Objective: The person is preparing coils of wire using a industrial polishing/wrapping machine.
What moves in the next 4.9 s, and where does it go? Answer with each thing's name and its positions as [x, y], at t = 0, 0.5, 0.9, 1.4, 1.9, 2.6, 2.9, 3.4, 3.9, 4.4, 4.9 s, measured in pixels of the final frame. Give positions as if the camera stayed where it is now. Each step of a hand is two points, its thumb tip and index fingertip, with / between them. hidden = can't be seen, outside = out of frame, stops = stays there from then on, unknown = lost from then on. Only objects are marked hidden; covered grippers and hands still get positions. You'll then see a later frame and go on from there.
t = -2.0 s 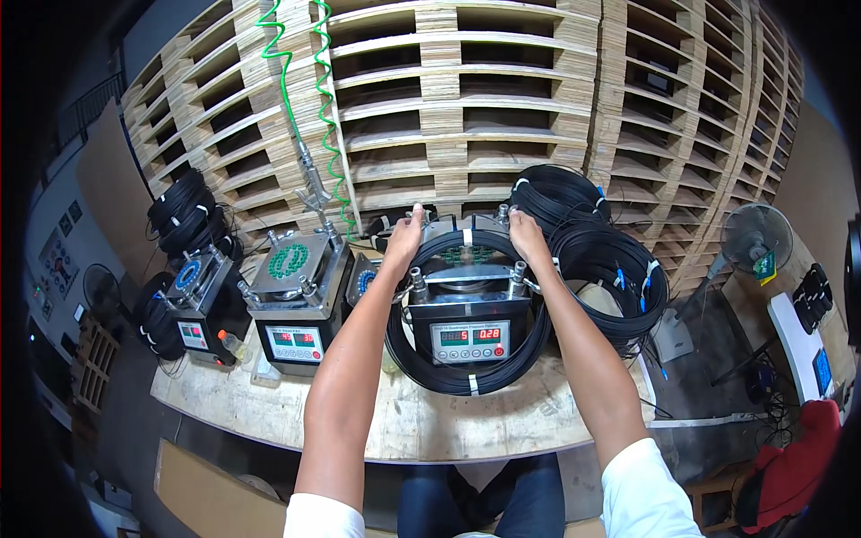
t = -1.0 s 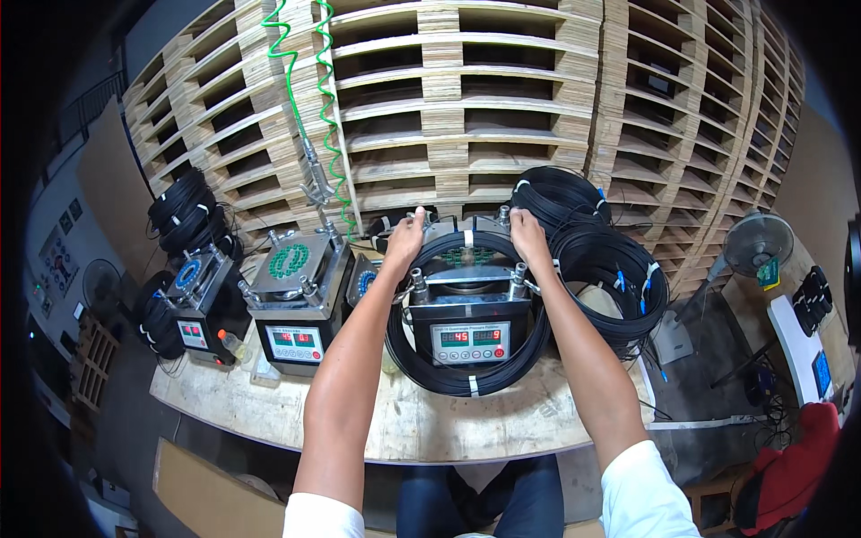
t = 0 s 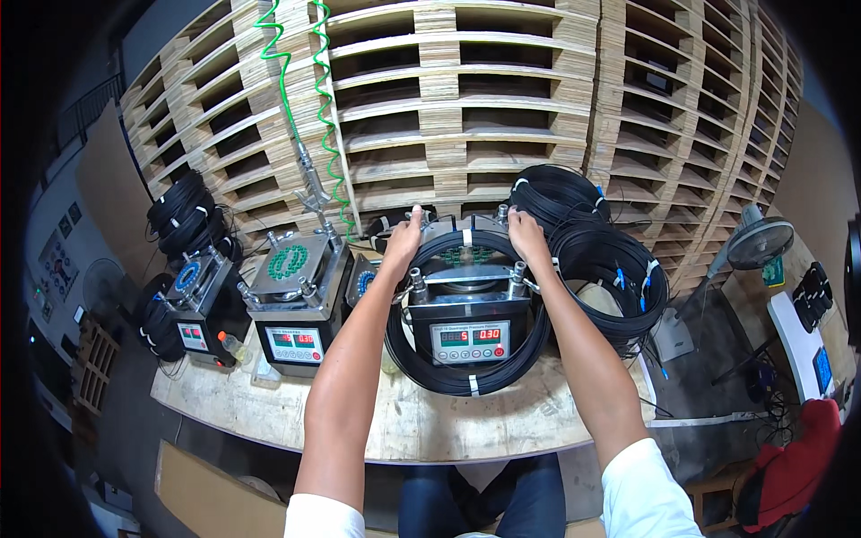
left hand: [420, 207]/[416, 232] [420, 208]/[410, 223] [422, 206]/[416, 227] [412, 205]/[407, 221] [407, 206]/[401, 220] [407, 208]/[399, 219] [408, 211]/[399, 217] [416, 207]/[417, 216] [428, 203]/[431, 209] [421, 191]/[452, 209] [417, 288]/[394, 281]
right hand: [515, 210]/[515, 217] [515, 206]/[516, 211] [514, 209]/[516, 218] [517, 194]/[520, 219] [516, 200]/[510, 208] [489, 206]/[484, 203] [497, 188]/[501, 179] [510, 215]/[518, 205] stops

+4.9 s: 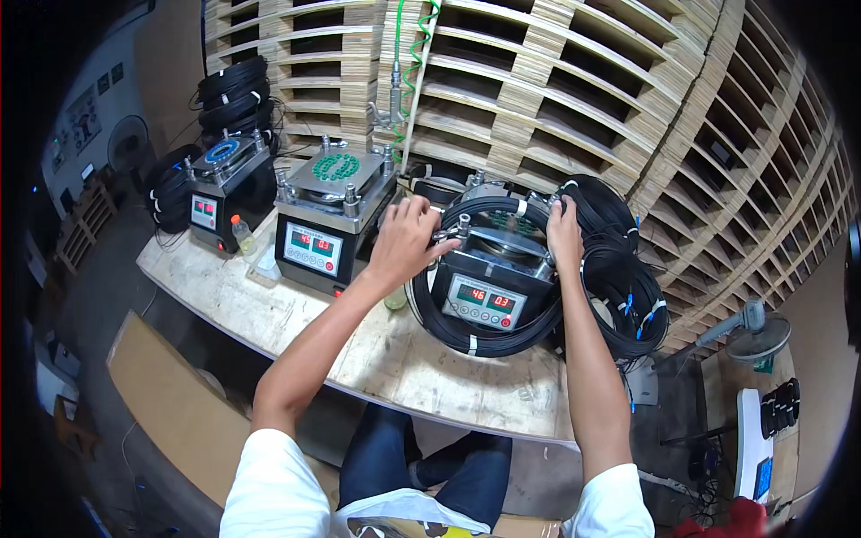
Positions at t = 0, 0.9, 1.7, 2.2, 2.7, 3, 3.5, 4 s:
left hand: [457, 234]/[437, 220] [485, 245]/[473, 235] [476, 233]/[471, 201] [478, 232]/[472, 199] [477, 235]/[468, 201] [483, 240]/[477, 205] [488, 226]/[478, 205] [497, 202]/[495, 198]
right hand: [559, 204]/[568, 199] [558, 199]/[564, 199] [568, 261]/[573, 265] [541, 273]/[547, 277] [533, 207]/[539, 215] [526, 207]/[527, 201] [528, 198]/[532, 196] [544, 200]/[548, 202]

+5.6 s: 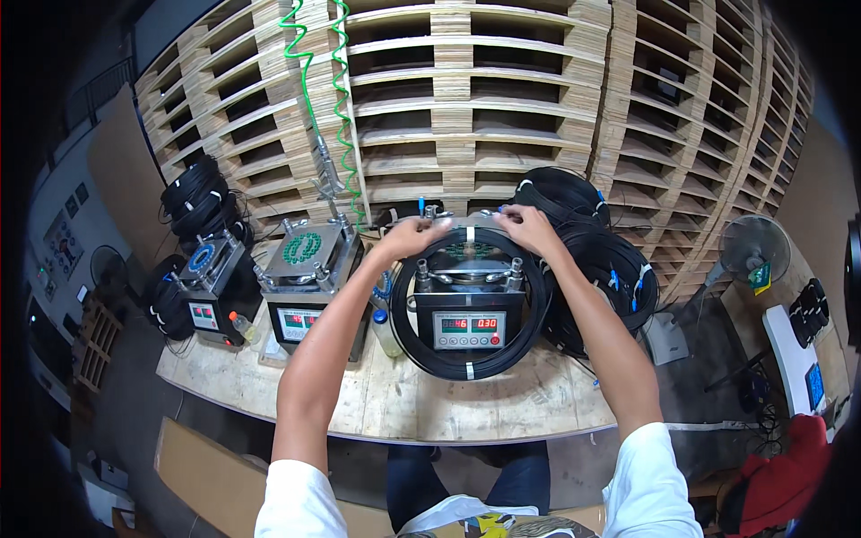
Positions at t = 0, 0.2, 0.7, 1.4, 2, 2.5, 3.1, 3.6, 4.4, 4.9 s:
black cable coil with blue connectors: [468, 303] [463, 305] [460, 284] [467, 419] [456, 448] [456, 451] [462, 433] stops
square metal fixture plate with green sockets: [470, 249] [470, 249] [470, 249] [470, 249] [470, 249] [470, 249] [470, 249] [470, 249] [457, 239] [447, 195]
left hand: [442, 231]/[425, 228] [450, 257]/[427, 227] [431, 226]/[429, 211] [438, 374]/[433, 369] [440, 405]/[434, 399] [439, 405]/[429, 389] [443, 390]/[421, 382] [438, 397]/[420, 372] [431, 250]/[430, 237] [417, 232]/[416, 223]
right hand: [498, 218]/[504, 205] [486, 261]/[493, 224] [496, 232]/[491, 200] [494, 363]/[495, 351] [482, 405]/[486, 392] [484, 409]/[489, 389] [480, 385]/[488, 374] [482, 395]/[482, 389] [495, 225]/[502, 234] [485, 165]/[490, 177]

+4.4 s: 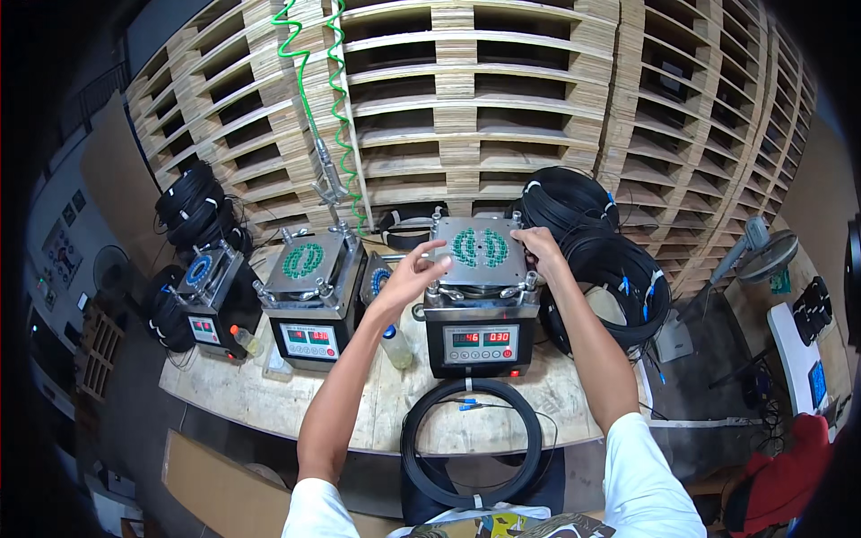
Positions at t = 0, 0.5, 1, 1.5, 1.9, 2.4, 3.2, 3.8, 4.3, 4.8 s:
square metal fixture plate with green sockets: [479, 249] [470, 203] [457, 216] [446, 206] [444, 207] [440, 214] [444, 200] stops
metal spray gun on green hose: [330, 179] [330, 179] [330, 179] [330, 179] [333, 171] [370, 162] [515, 239] [537, 226] [474, 224] [499, 200]
left hand: [451, 260]/[449, 245] [435, 239]/[434, 229] [443, 246]/[440, 244] [443, 243]/[437, 255] [347, 181]/[352, 167] [362, 149]/[381, 141] [431, 243]/[428, 239] [430, 245]/[429, 243] [435, 250]/[430, 234] [435, 247]/[431, 234]
right hand: [515, 231]/[522, 240] [508, 169]/[513, 182] [476, 166]/[484, 185] [451, 156]/[473, 174] [482, 158]/[494, 180] [402, 178]/[408, 163] [501, 252]/[487, 243] [523, 237]/[514, 232] [462, 236]/[454, 230] [485, 210]/[481, 207]

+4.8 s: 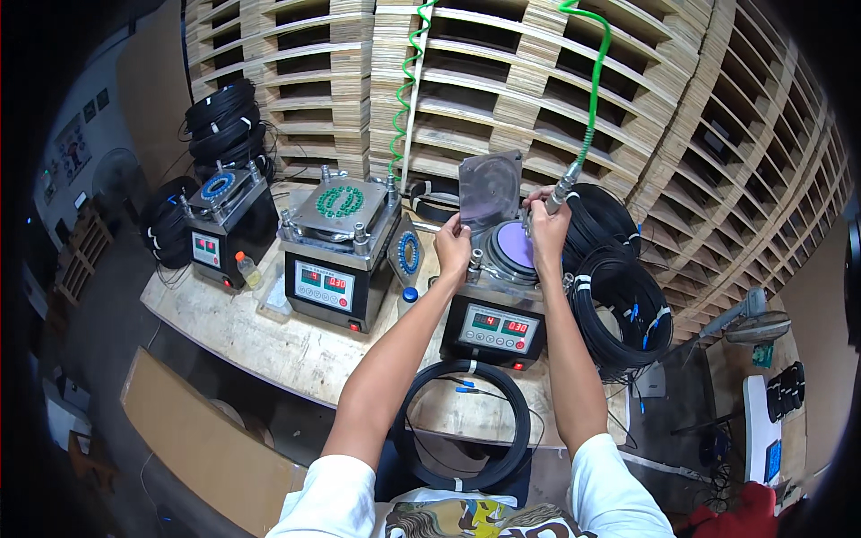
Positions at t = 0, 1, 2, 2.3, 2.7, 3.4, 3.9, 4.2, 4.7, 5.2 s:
metal spray gun on green hose: [553, 199] [605, 208] [609, 246] [572, 245] [570, 233] [625, 224] [555, 216] [428, 114] [376, 124] [400, 135]
purple polishing disc: [521, 245] [529, 246] [535, 219] [526, 214] [520, 210] [525, 248] stops
left hand: [464, 227]/[463, 213] [520, 240]/[520, 210] [503, 247]/[532, 232] [498, 244]/[520, 212] [500, 243]/[518, 210] [508, 265]/[522, 254] [543, 178]/[551, 176] [440, 66]/[441, 71] [389, 94]/[386, 94] [416, 156]/[415, 135]
right hand: [528, 204]/[526, 201] [585, 213]/[581, 205] [572, 250]/[566, 240] [537, 247]/[533, 239] [546, 235]/[544, 231] [599, 218]/[599, 207] [522, 228]/[508, 221] [537, 229]/[534, 224] [559, 249]/[553, 237] [565, 247]/[559, 235]

